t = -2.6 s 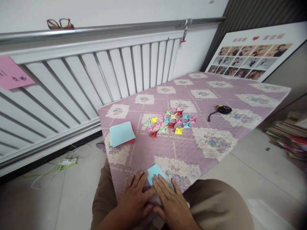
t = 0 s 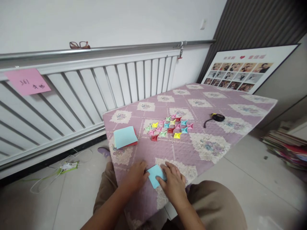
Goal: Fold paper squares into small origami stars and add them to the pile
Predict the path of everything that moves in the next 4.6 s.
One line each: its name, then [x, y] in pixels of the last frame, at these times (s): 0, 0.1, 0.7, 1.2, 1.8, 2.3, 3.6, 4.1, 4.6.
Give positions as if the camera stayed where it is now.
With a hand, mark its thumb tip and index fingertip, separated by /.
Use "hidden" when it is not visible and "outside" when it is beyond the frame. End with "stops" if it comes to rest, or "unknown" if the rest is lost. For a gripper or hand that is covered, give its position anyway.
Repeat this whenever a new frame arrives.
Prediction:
light blue folded origami paper: [156, 175] [156, 175] [156, 175] [156, 175] [153, 172] [148, 175] [146, 181] stops
left hand: [147, 174]/[148, 168] [149, 174]/[148, 167] [150, 176]/[149, 169] [150, 175]/[151, 171] [146, 172]/[146, 173] [142, 174]/[141, 177] [139, 183]/[137, 187] stops
right hand: [161, 176]/[161, 166] [161, 176]/[161, 167] [161, 176]/[162, 166] [161, 176]/[161, 166] [156, 174]/[153, 170] [152, 174]/[150, 176] [153, 181]/[154, 186] [153, 179]/[156, 185] [153, 179]/[157, 185]

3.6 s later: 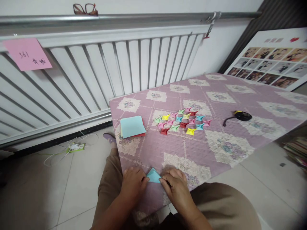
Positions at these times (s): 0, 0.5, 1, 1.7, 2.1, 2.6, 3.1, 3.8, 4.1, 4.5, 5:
left hand: [146, 177]/[144, 181] [147, 176]/[144, 179] [146, 176]/[143, 179] [149, 177]/[150, 176] [152, 183]/[155, 179] [151, 182]/[154, 178] [148, 179]/[153, 175] [149, 191]/[152, 181] [152, 195]/[154, 181] [156, 198]/[155, 181] [154, 196]/[151, 181]
right hand: [161, 177]/[162, 182] [161, 175]/[165, 182] [161, 175]/[165, 182] [161, 175]/[165, 180] [163, 174]/[165, 178] [158, 191]/[153, 182] [149, 196]/[151, 180] [152, 193]/[151, 180] [159, 192]/[156, 180] [156, 196]/[151, 179] [152, 192]/[149, 169]

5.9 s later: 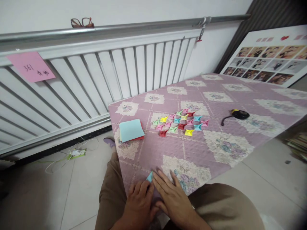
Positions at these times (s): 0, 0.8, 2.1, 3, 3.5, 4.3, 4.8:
light blue folded origami paper: [150, 178] [151, 179] [149, 171] [146, 186] [145, 189] [135, 206] [128, 206]
left hand: [159, 205]/[154, 184] [145, 195]/[150, 183] [141, 176]/[146, 167] [144, 186]/[145, 181] [141, 196]/[144, 196] [127, 214]/[130, 214] [127, 221]/[128, 214]
right hand: [159, 197]/[151, 178] [155, 186]/[150, 180] [154, 171]/[154, 176] [149, 182]/[151, 188] [149, 187]/[151, 191] [139, 208]/[137, 210] [137, 220]/[132, 221]

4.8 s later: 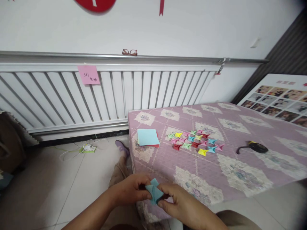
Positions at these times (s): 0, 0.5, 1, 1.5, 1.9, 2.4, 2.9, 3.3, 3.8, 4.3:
light blue folded origami paper: [154, 191] [153, 190] [155, 185] [156, 184] [157, 184] [160, 175] [158, 177] stops
left hand: [155, 199]/[154, 197] [152, 194]/[153, 194] [156, 188]/[152, 187] [153, 191]/[157, 186] [152, 190]/[158, 182] [157, 191]/[156, 166] [155, 192]/[156, 168] stops
right hand: [160, 204]/[156, 204] [158, 200]/[153, 201] [161, 195]/[155, 194] [163, 192]/[156, 194] [165, 191]/[159, 192] [159, 185]/[154, 178] [155, 186]/[152, 181] [155, 186]/[152, 180] [155, 188]/[152, 180] [154, 189]/[151, 181]

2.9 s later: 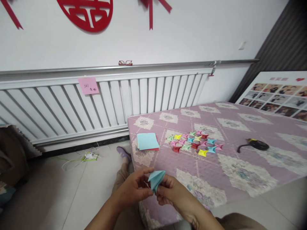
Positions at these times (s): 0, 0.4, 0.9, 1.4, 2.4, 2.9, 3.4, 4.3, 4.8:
light blue folded origami paper: [156, 180] [155, 179] [155, 178] [154, 178] [154, 179] [154, 179] [155, 185] [158, 180] [159, 186]
left hand: [154, 194]/[154, 170] [155, 194]/[155, 171] [156, 192]/[155, 171] [156, 193]/[154, 172] [153, 179]/[154, 174] [153, 180]/[154, 175] [156, 186]/[150, 185] [161, 186]/[160, 182] [161, 193]/[161, 195]
right hand: [153, 188]/[151, 184] [153, 188]/[150, 182] [154, 190]/[151, 182] [153, 191]/[150, 184] [154, 187]/[152, 186] [154, 194]/[150, 185] [156, 193]/[155, 194] [159, 180]/[162, 181] [163, 179]/[165, 185]

